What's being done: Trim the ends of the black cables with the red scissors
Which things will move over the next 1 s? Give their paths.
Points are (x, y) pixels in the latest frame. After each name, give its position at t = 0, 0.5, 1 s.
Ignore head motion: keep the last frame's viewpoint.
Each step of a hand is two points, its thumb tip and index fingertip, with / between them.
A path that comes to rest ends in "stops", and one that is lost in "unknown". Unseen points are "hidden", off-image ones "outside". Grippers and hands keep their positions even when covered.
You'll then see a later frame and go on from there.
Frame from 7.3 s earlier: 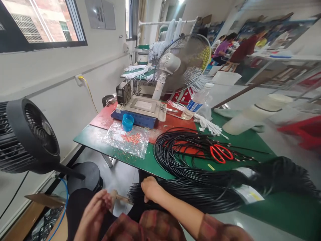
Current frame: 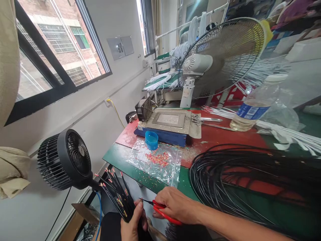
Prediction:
bundle of black cables: (123, 201) (131, 206) (133, 206)
left hand: (141, 201)/(143, 204) (150, 215)/(150, 214) (151, 215)/(155, 220)
right hand: (154, 214)/(170, 211) (151, 201)/(158, 215) (151, 206)/(160, 222)

